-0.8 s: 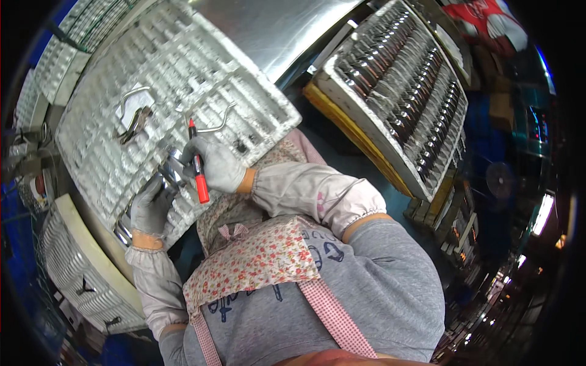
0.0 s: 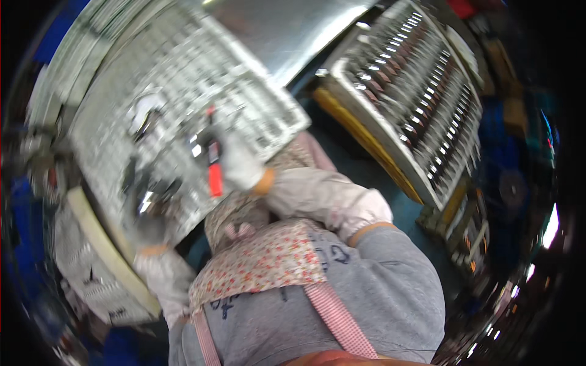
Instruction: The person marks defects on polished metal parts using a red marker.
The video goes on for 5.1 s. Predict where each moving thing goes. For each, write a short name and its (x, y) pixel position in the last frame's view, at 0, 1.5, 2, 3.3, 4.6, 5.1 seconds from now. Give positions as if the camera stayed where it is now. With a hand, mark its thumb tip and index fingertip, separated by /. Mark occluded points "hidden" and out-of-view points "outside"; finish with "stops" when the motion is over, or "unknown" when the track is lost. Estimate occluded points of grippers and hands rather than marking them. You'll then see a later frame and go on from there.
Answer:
red and black marker: (213, 154) (201, 189) (246, 156) (234, 184) (259, 115) (237, 129)
bunch of curved chrome handles: (157, 194) (164, 147) (147, 160) (186, 156) (171, 159) (207, 157)
left hand: (139, 192)/(130, 167) (116, 160)/(168, 128) (90, 171)/(140, 123) (134, 142)/(186, 123) (159, 152)/(190, 131) (233, 179)/(223, 159)
right hand: (201, 157)/(203, 141) (208, 186)/(191, 196) (231, 171)/(227, 150) (202, 179)/(189, 174) (231, 116)/(228, 95) (214, 133)/(203, 107)

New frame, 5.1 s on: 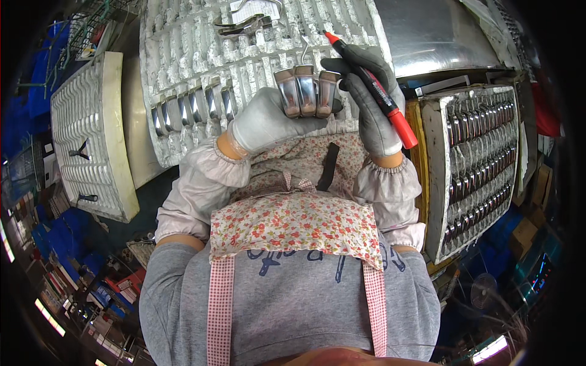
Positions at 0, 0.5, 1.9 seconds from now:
red and black marker: (373, 88) (391, 72) (410, 113)
bunch of curved chrome handles: (306, 91) (303, 78) (292, 72)
left hand: (319, 126)/(319, 102) (323, 112)/(324, 94) (314, 106)/(317, 85)
right hand: (351, 76)/(351, 47) (367, 56)/(371, 29) (356, 85)/(363, 77)

